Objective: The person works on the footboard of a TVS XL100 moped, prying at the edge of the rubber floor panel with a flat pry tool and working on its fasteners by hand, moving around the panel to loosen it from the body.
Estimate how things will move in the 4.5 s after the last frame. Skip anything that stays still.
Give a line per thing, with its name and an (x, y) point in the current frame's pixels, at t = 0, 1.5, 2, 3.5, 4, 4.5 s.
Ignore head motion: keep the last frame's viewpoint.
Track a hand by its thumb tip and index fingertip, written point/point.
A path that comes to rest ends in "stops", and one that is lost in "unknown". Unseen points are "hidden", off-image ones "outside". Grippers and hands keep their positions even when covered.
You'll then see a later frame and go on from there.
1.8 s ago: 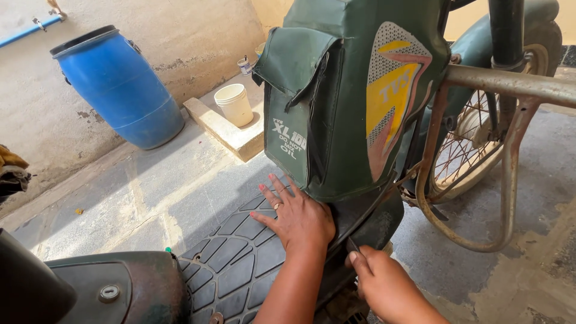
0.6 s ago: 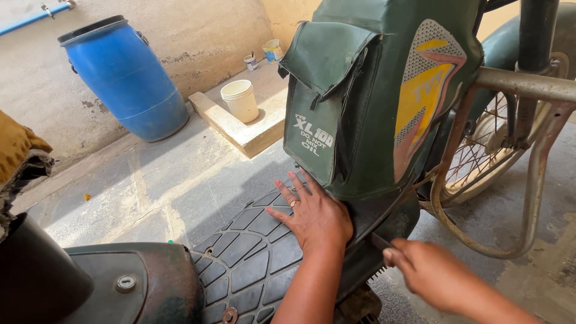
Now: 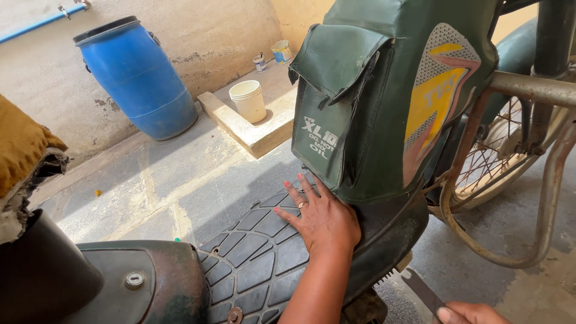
flat dark metal spanner: (423, 292) (362, 237) (359, 240) hidden hidden (381, 277)
left hand: (343, 209)/(308, 173) (359, 263)/(293, 214) (354, 277)/(291, 208) (344, 242)/(337, 233) (339, 267)/(317, 223) (267, 262)/(263, 244)
right hand: (441, 302)/(438, 315) (378, 257)/(394, 249) (375, 252)/(388, 243) unknown

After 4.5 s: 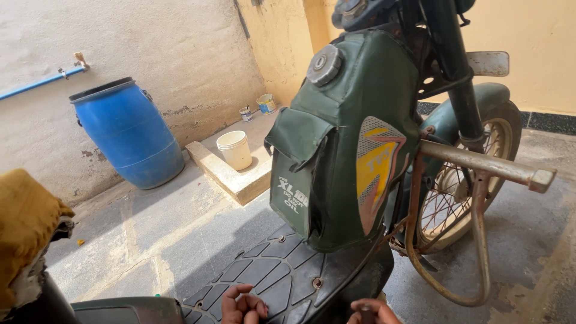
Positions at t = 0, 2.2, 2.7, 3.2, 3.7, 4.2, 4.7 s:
flat dark metal spanner: (367, 315) (440, 259) (338, 249) (305, 262) (313, 264) (330, 254) (303, 262)
right hand: (366, 308)/(358, 299) (451, 244)/(429, 241) (360, 222)/(338, 243) (314, 241)/(319, 264) (316, 248)/(322, 268) (333, 240)/(337, 264) (316, 243)/(320, 264)

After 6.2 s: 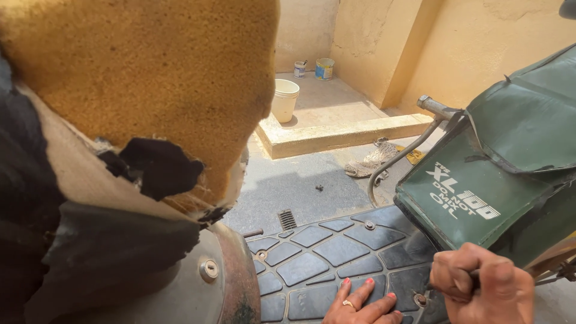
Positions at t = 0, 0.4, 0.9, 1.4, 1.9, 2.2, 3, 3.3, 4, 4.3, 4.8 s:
flat dark metal spanner: (470, 279) (444, 280) (493, 275) (486, 316) outside outside (445, 306) (431, 291) outside (477, 306) (473, 295)
left hand: outside/(398, 312) outside/(395, 312) outside/(395, 311) (399, 316)/(399, 303) outside/(411, 303) outside/(419, 313) outside/(406, 312) outside/(404, 315) (384, 315)/(391, 274) outside/(368, 262) outside/(369, 258)
right hand: (499, 265)/(460, 284) (504, 272)/(463, 289) (524, 264)/(477, 285) (522, 287)/(515, 293) outside/(466, 313) outside/(483, 304) (442, 310)/(451, 306) (431, 298)/(446, 300) outside (532, 261)/(491, 287) (526, 262)/(488, 287)

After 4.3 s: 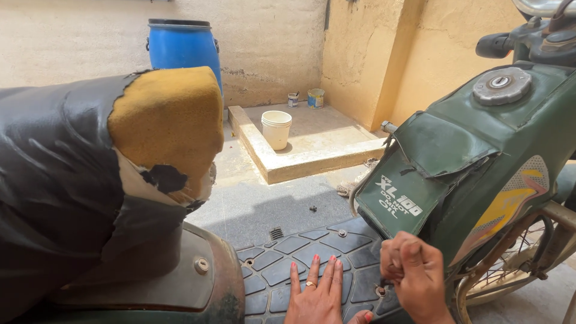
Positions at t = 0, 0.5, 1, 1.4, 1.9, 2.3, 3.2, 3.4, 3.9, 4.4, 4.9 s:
flat dark metal spanner: (387, 279) (390, 275) (379, 270) (378, 271) (379, 266) (369, 272) (372, 276) (382, 267) (376, 277) (380, 280) (392, 256)
right hand: (414, 243)/(400, 266) (418, 246)/(404, 269) (402, 237)/(392, 260) (391, 240)/(389, 261) (415, 239)/(400, 261) (400, 239)/(393, 257) (409, 246)/(403, 265) (419, 245)/(405, 261) (409, 254)/(398, 267) (407, 260)/(398, 272) (452, 244)/(424, 264)

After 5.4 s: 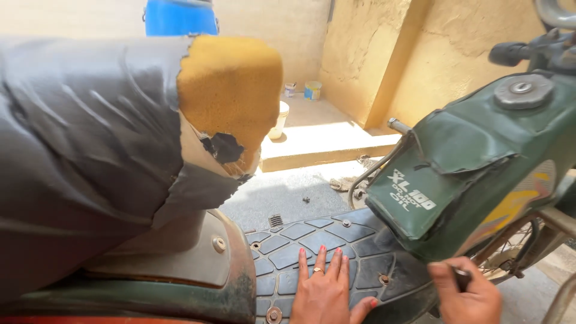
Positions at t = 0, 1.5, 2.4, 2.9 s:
flat dark metal spanner: (461, 277) (388, 275) (368, 277) (362, 269)
left hand: (375, 307)/(340, 254) outside/(322, 280) (319, 301)/(324, 281) (321, 301)/(323, 282)
right hand: (440, 265)/(441, 275) (384, 281)/(392, 279) (379, 285)/(388, 279) (375, 278)/(381, 275)

